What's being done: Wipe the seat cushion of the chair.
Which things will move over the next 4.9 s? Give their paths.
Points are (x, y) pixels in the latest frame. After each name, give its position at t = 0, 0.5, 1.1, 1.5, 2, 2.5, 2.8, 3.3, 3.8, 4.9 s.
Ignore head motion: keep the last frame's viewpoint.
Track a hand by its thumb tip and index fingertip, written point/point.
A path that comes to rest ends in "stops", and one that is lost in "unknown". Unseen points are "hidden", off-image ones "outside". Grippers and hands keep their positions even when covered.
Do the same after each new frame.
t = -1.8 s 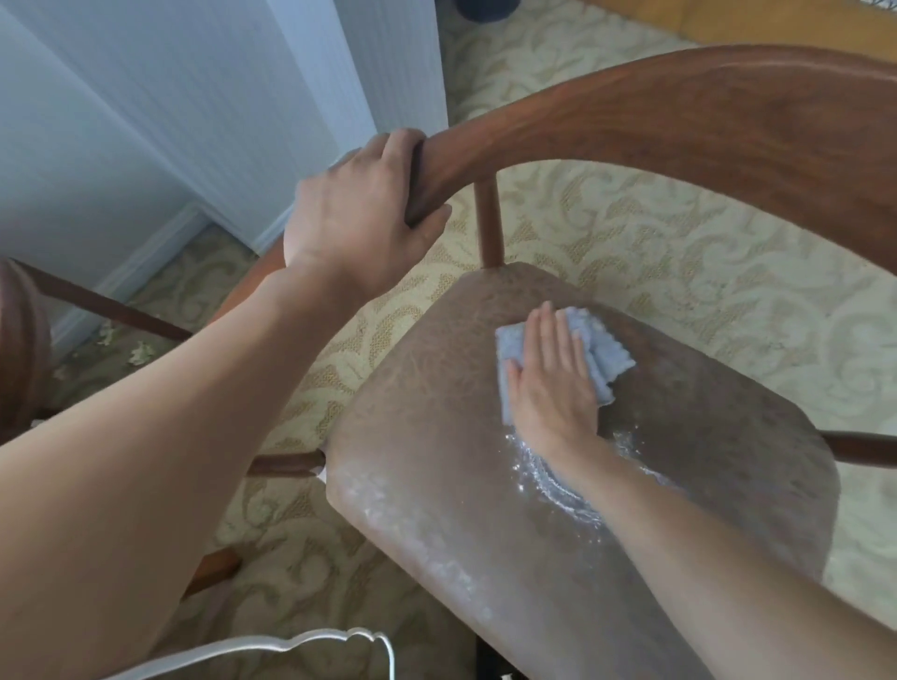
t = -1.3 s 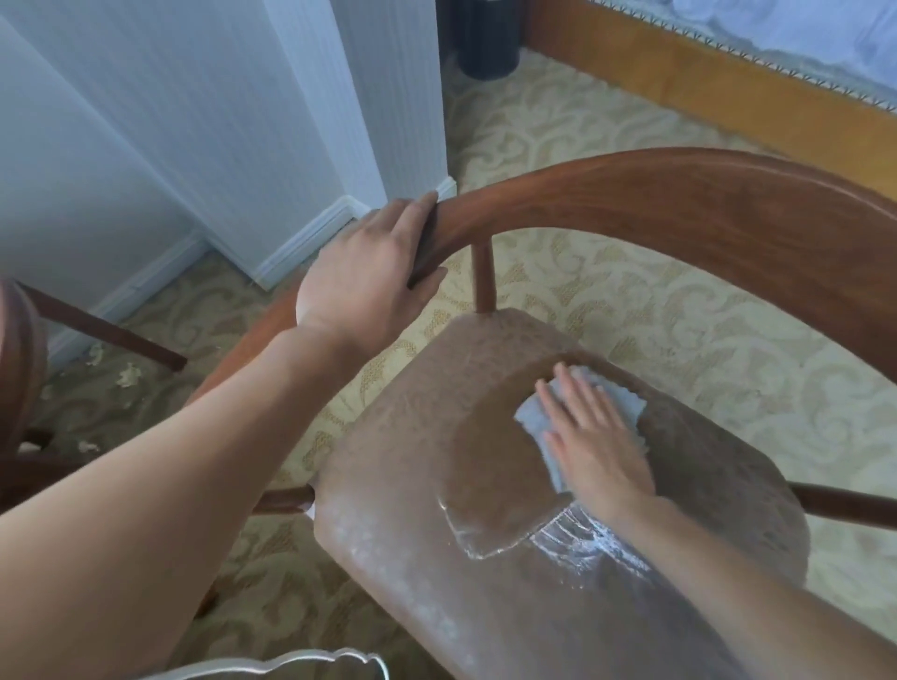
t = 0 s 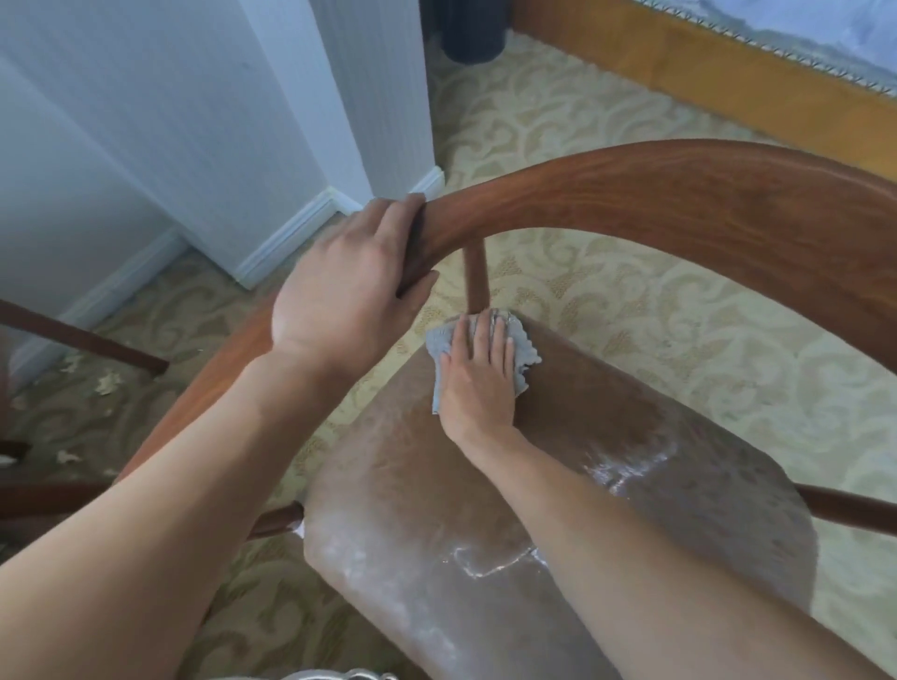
gray cleaning cloth: (481, 356) (381, 481) (377, 529) (556, 390) (397, 591) (628, 413) (417, 605) (584, 441) (549, 505) (565, 545)
left hand: (430, 268)/(414, 191) (433, 267)/(417, 193) (434, 267)/(416, 191) (433, 270)/(417, 181) (430, 269)/(415, 187) (412, 277)/(409, 195) (411, 277)/(411, 193) (403, 280)/(405, 190) (401, 279)/(408, 187) (475, 396)/(484, 347)
right hand: (448, 362)/(464, 318) (380, 513)/(360, 447) (370, 577)/(350, 513) (566, 421)/(551, 351) (393, 651)/(366, 581) (606, 444)/(618, 379) (412, 674)/(385, 598) (576, 496)/(566, 421) (571, 554)/(541, 475) (581, 563)/(563, 517)

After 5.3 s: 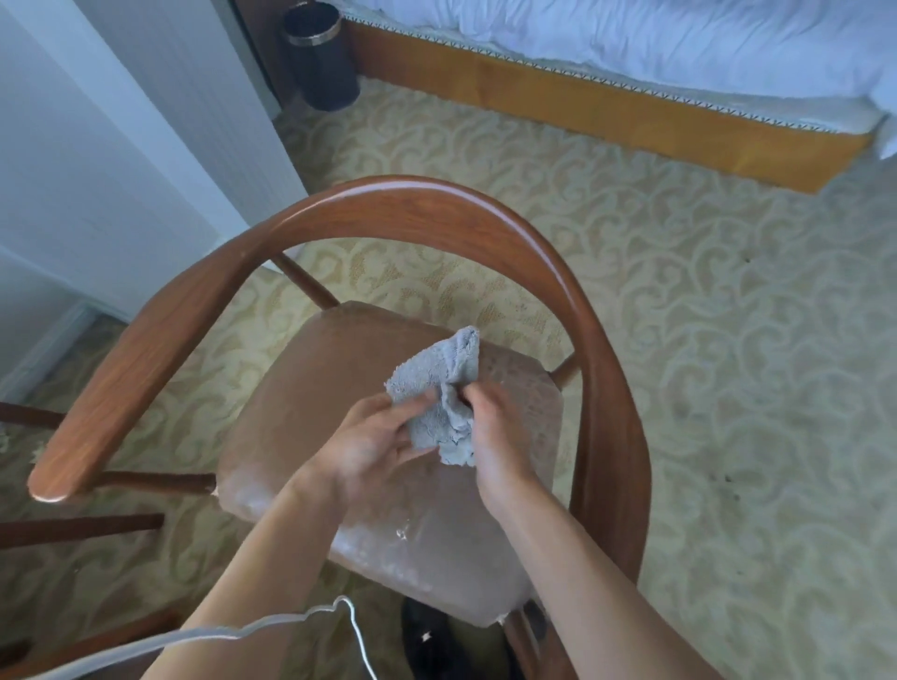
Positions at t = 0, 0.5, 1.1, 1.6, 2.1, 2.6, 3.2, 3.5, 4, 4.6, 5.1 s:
gray cleaning cloth: (440, 393) (433, 377) (448, 409) (498, 412) (481, 406) (410, 367) (493, 509) (372, 451) (515, 513) (390, 522) (408, 525)
left hand: (434, 393)/(447, 400) (435, 415)/(436, 404) (474, 393)/(453, 362) (501, 411)/(514, 370) (513, 410)/(500, 385) (414, 377)/(408, 335) (503, 526)/(507, 475) (376, 476)/(370, 436) (557, 545)/(572, 505) (398, 536)/(399, 494) (409, 558)/(417, 509)
right hand: (451, 391)/(440, 395) (574, 394)/(595, 320) (578, 392)/(601, 322) (575, 397)/(593, 326) (575, 394)/(597, 322) (579, 394)/(603, 323) stops

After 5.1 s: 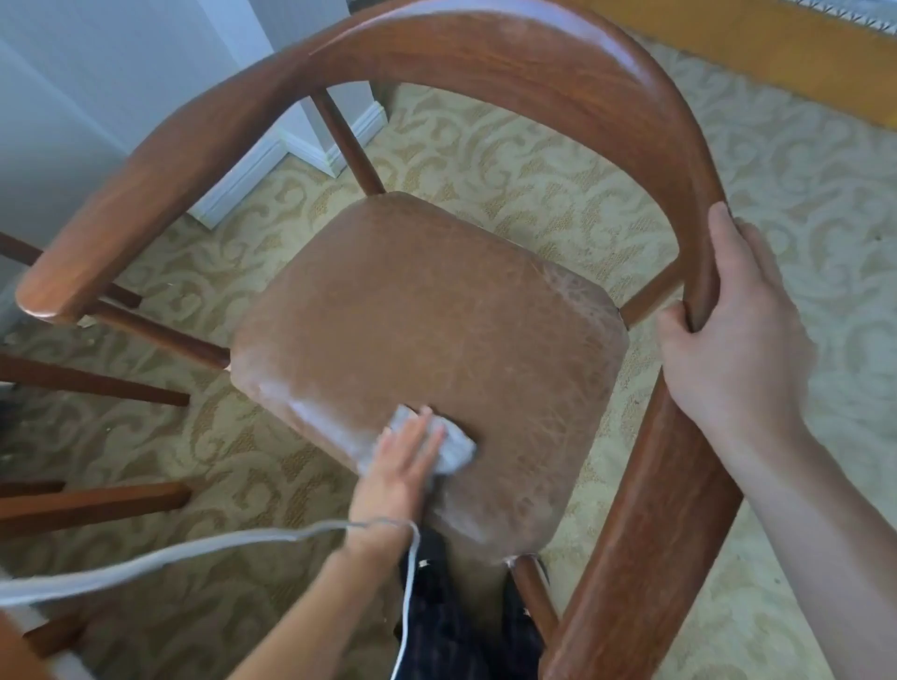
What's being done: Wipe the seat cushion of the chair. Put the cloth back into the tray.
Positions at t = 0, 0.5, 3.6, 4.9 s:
gray cleaning cloth: (423, 442) (457, 411) (629, 266) hidden
left hand: (419, 477)/(436, 425) (464, 424)/(477, 382) (604, 271)/(645, 261) unknown

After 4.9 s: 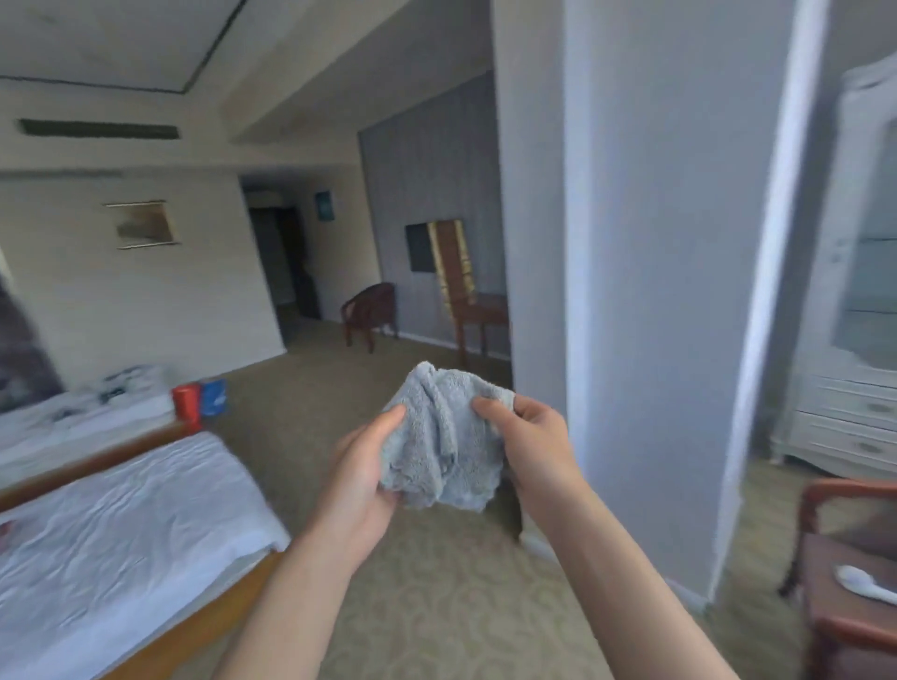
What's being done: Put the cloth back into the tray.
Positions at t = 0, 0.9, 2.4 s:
gray cleaning cloth: (444, 437) outside hidden
left hand: (404, 411)/(424, 405) outside unknown
right hand: (472, 408)/(469, 418) outside unknown

